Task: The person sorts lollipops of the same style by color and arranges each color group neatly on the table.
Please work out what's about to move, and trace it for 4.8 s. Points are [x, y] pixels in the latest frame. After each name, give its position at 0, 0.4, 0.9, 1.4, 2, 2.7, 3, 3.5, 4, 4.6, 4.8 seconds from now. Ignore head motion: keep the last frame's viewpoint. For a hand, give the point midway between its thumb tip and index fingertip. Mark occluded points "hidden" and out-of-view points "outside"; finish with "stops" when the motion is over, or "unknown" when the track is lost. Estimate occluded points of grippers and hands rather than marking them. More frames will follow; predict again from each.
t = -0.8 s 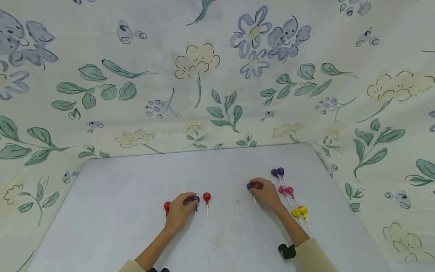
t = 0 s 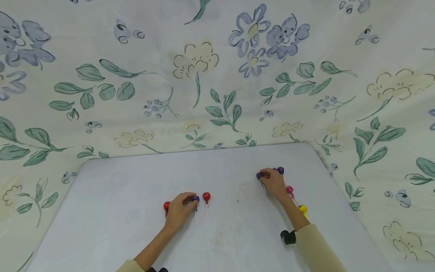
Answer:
purple lollipop: [196, 200] [196, 200] [197, 192] [229, 180] [248, 181] [252, 176] stops
left hand: [186, 197] [186, 197] [187, 189] [218, 177] [238, 178] [241, 173] [241, 173] [242, 173] [242, 172] [240, 168] [237, 167]

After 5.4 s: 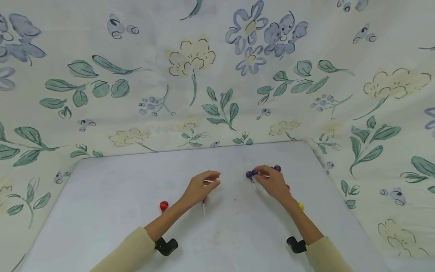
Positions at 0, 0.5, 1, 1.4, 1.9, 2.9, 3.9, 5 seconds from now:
red lollipop: [204, 200] [204, 200] [204, 200] [204, 200] [204, 200] [203, 196] [240, 195] [266, 194]
left hand: [209, 178] [170, 192] [156, 201] stops
right hand: [243, 172] [241, 177] [233, 183] [222, 185] [205, 187] [192, 193] [229, 192] [255, 191]

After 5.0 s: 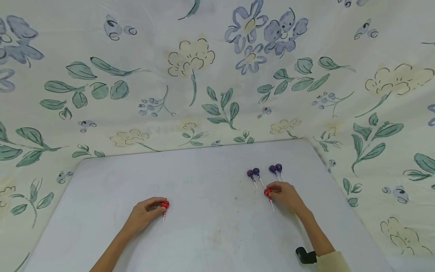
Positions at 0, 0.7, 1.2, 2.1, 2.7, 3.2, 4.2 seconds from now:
red lollipop: [165, 206] [166, 207] [166, 207] [181, 198] [219, 195] [244, 191] [257, 192]
left hand: [157, 203] [158, 204] [158, 204] [173, 195] [209, 193] [234, 189] [246, 189]

